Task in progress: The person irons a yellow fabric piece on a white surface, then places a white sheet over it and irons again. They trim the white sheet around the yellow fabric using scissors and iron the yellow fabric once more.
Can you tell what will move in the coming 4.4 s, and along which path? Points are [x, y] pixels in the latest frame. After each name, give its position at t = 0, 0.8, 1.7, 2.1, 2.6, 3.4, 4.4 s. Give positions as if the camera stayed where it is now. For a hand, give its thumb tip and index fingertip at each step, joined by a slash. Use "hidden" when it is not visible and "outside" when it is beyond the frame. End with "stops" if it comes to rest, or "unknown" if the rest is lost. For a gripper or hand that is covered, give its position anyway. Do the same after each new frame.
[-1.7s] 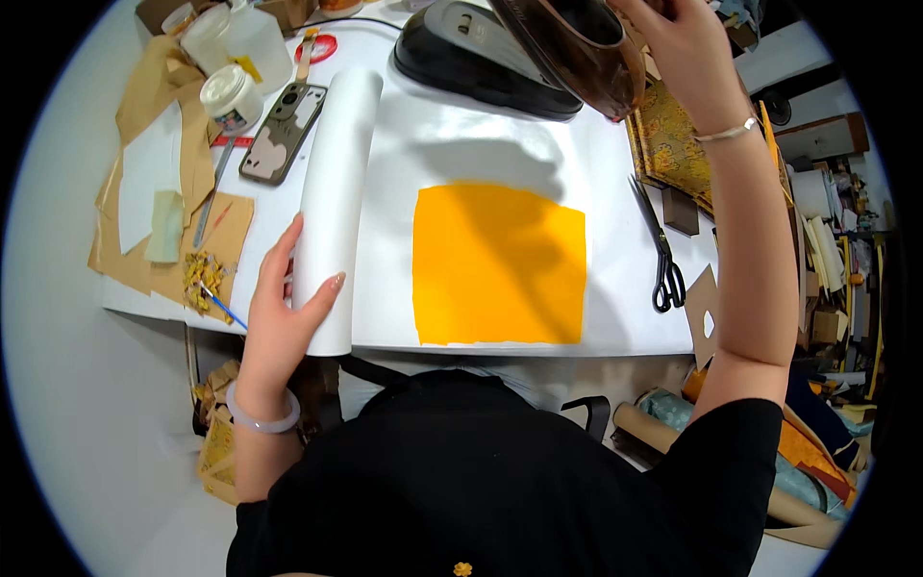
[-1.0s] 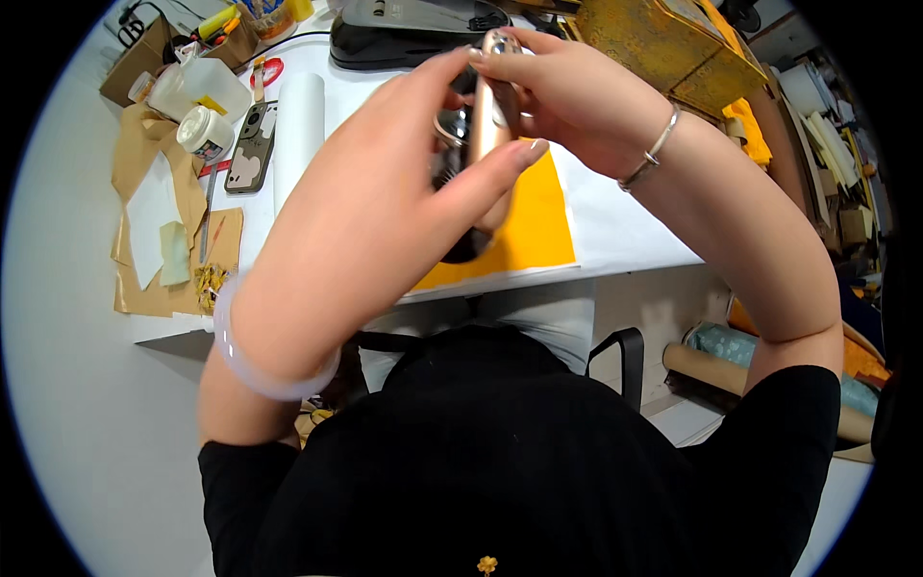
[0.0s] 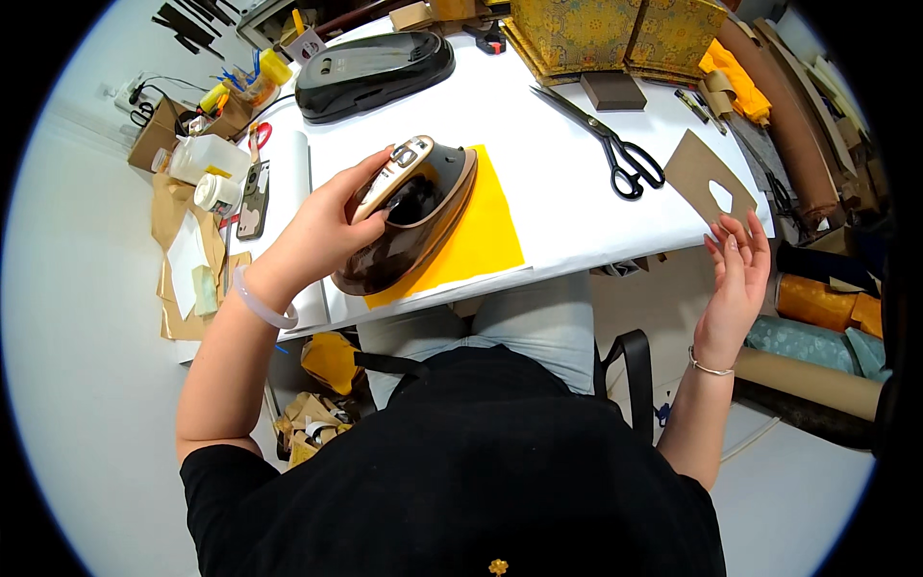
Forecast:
brown cordless iron: [410, 213] [411, 214] [360, 35] [388, 35] [359, 39] hidden hidden
white paper roll: [293, 202] [293, 202] [293, 202] [293, 202] [289, 190] [304, 235] [297, 310]
large black scissors: [609, 140] [609, 140] [609, 140] [609, 140] [603, 153] [571, 324] [434, 354]
left hand: [380, 218]/[394, 156] [390, 226]/[401, 161] outside outside/[372, 13] [343, 184]/[318, 135] [304, 221]/[285, 189] [335, 218]/[297, 192]
right hand: [734, 237]/[744, 209] [638, 184]/[643, 158] [629, 192]/[631, 171] [631, 192]/[636, 167] [636, 195]/[628, 190] [595, 396]/[607, 378] [482, 397]/[499, 388]

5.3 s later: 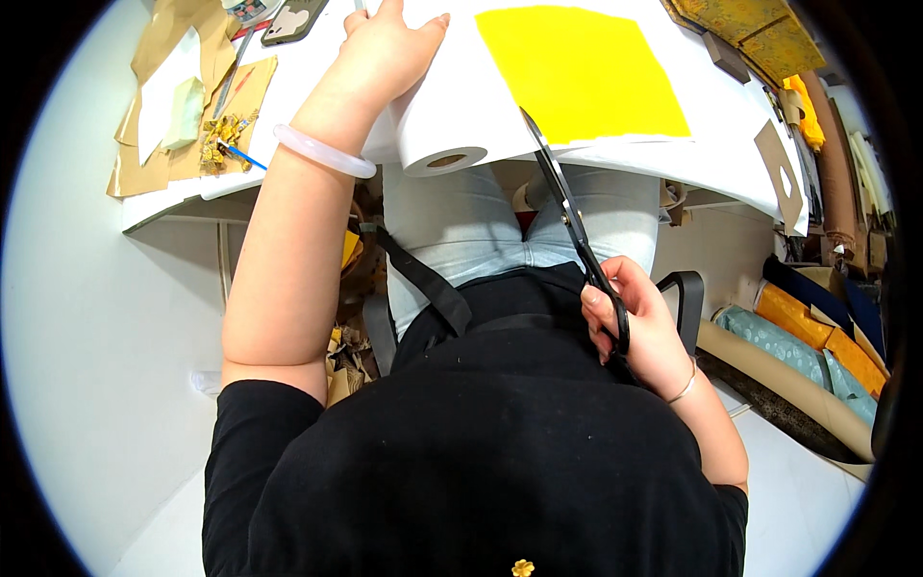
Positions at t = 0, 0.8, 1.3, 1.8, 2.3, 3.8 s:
white paper roll: [430, 84] [425, 80] [429, 78] [424, 78] [419, 66] [399, 44]
large black scissors: [573, 226] [561, 199] [552, 185] [542, 160] [530, 125] [517, 99]
right hand: [580, 285]/[592, 289] [561, 253]/[577, 266] [549, 243]/[570, 254] [535, 207]/[560, 225] [528, 160]/[546, 194] [502, 133]/[533, 163]

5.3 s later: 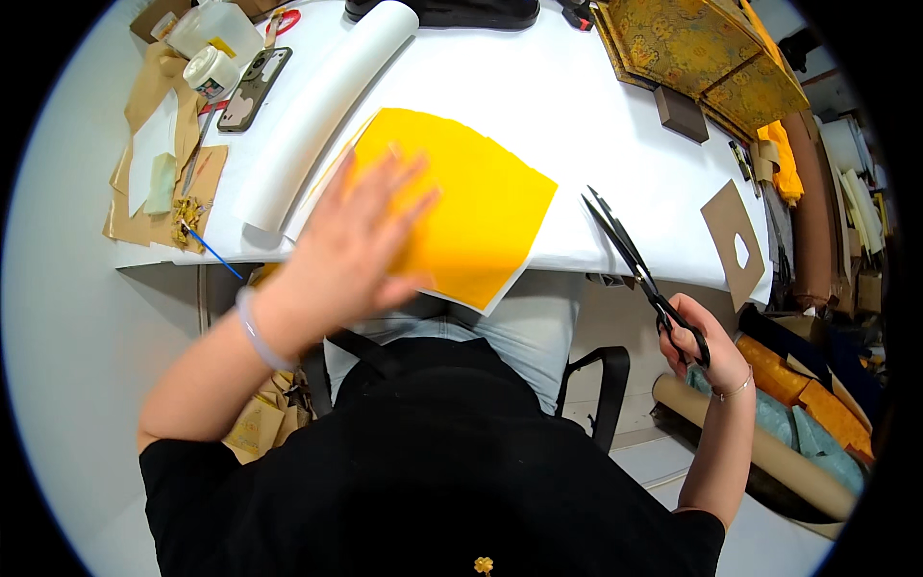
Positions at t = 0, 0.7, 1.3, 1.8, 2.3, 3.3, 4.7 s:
large black scissors: [640, 271] [622, 219] [620, 222] [609, 211] [596, 199] [574, 181] [537, 155]
left hand: [412, 267]/[427, 185] [406, 289]/[433, 260] [394, 289]/[430, 264] [404, 296]/[433, 267] [400, 283]/[433, 260] [404, 287]/[435, 265] [412, 291]/[437, 265]
right hand: [671, 325]/[672, 328] [669, 267]/[670, 249] [663, 273]/[670, 251] [654, 264]/[661, 243] [640, 253]/[649, 232] [620, 230]/[627, 217] [586, 204]/[598, 190]

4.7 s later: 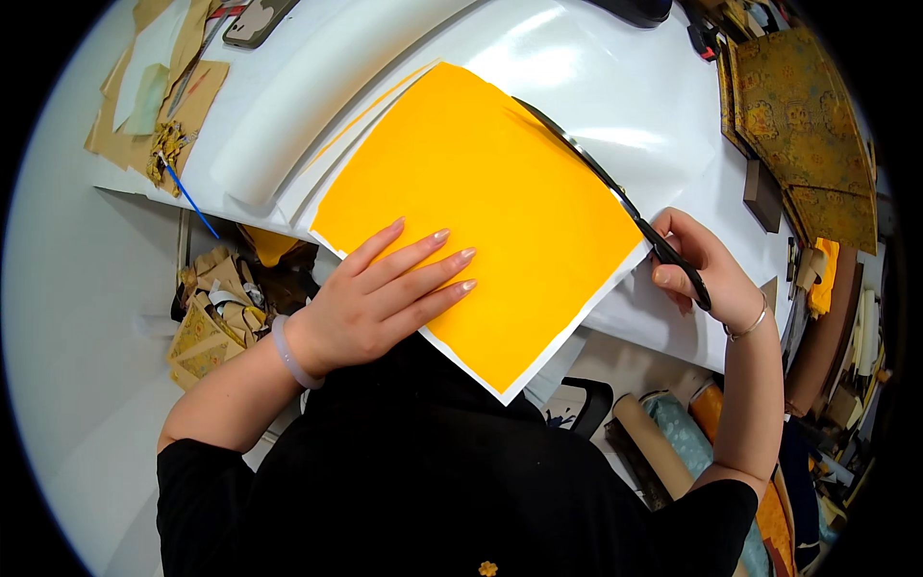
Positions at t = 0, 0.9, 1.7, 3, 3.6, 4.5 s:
yellow fabric square: [476, 219] [476, 222] [477, 226] [477, 224] [487, 232] [595, 307]
large black scissors: [614, 188] [603, 170] [584, 145] [572, 137] [641, 229] [719, 272]
left hand: [421, 302]/[458, 280] [424, 304]/[457, 286] [428, 306]/[462, 288] [434, 312]/[465, 296] [444, 322]/[481, 294] [508, 219]/[524, 121]
right hand: [649, 276]/[660, 252] [632, 251]/[646, 231] [618, 216]/[636, 202] [605, 207]/[629, 191] [664, 296]/[681, 265] [673, 317]/[690, 321]

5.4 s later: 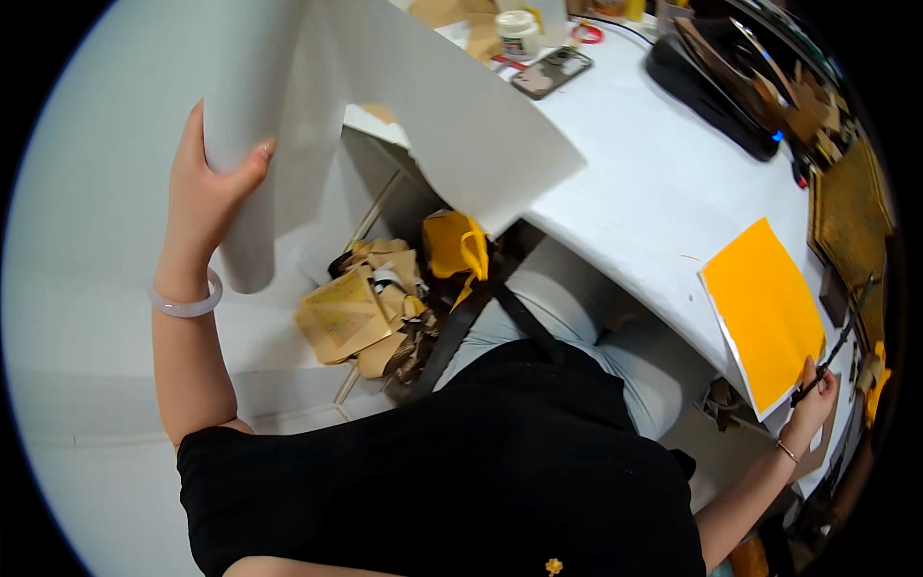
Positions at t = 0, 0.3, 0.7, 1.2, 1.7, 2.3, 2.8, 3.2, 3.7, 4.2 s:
white paper roll: [248, 115] [203, 123] [553, 14] [586, 120] [614, 137] [654, 222] [388, 61] [379, 70] [378, 77] [378, 77]
yellow fabric square: [764, 310] [765, 296] [765, 296] [765, 296] [765, 296] [765, 296] [765, 296] [765, 296] [716, 257] [697, 246]
large black scissors: [836, 346] [833, 311] [816, 323] [820, 350] [821, 353] [828, 359] [823, 367] [775, 309] [790, 273] [745, 394]
left hand: [272, 146]/[239, 94] [222, 148]/[202, 114] [454, 190]/[514, 29] [593, 141]/[590, 105] [614, 174]/[605, 108] [618, 260]/[632, 188] [383, 94]/[369, 67] [375, 89]/[357, 67] [682, 233]/[712, 235] [693, 272]/[722, 245]
right hand: [814, 358]/[820, 367] [811, 326]/[817, 334] [798, 335]/[807, 348] [795, 367]/[804, 382] [792, 378]/[801, 387] [799, 383]/[804, 392] [795, 393]/[803, 399] [767, 369]/[783, 349] [771, 267]/[790, 263] [711, 431]/[718, 428]

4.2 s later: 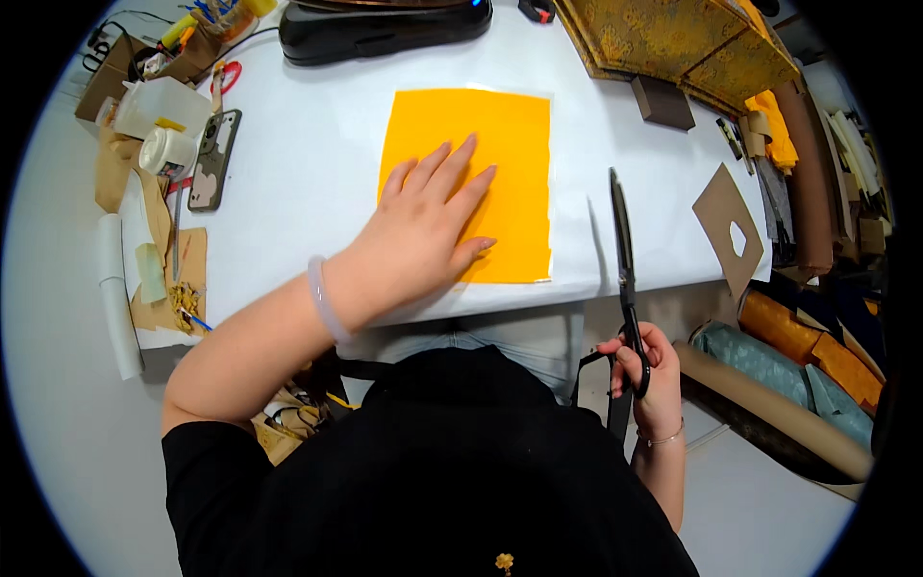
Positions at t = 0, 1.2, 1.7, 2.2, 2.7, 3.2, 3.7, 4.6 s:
yellow fabric square: [469, 185] [464, 191] [463, 194] [462, 197] [462, 199] [463, 200] [467, 204] [475, 211]
large black scissors: [627, 286] [595, 310] [595, 311] [594, 311] [593, 309] [593, 302] [592, 294] [589, 275]
right hand: [615, 349]/[622, 336] [589, 376]/[604, 364] [593, 380]/[608, 368] [592, 380]/[606, 367] [591, 378]/[605, 366] [591, 374]/[606, 360] [589, 367]/[606, 353] [580, 345]/[598, 333]

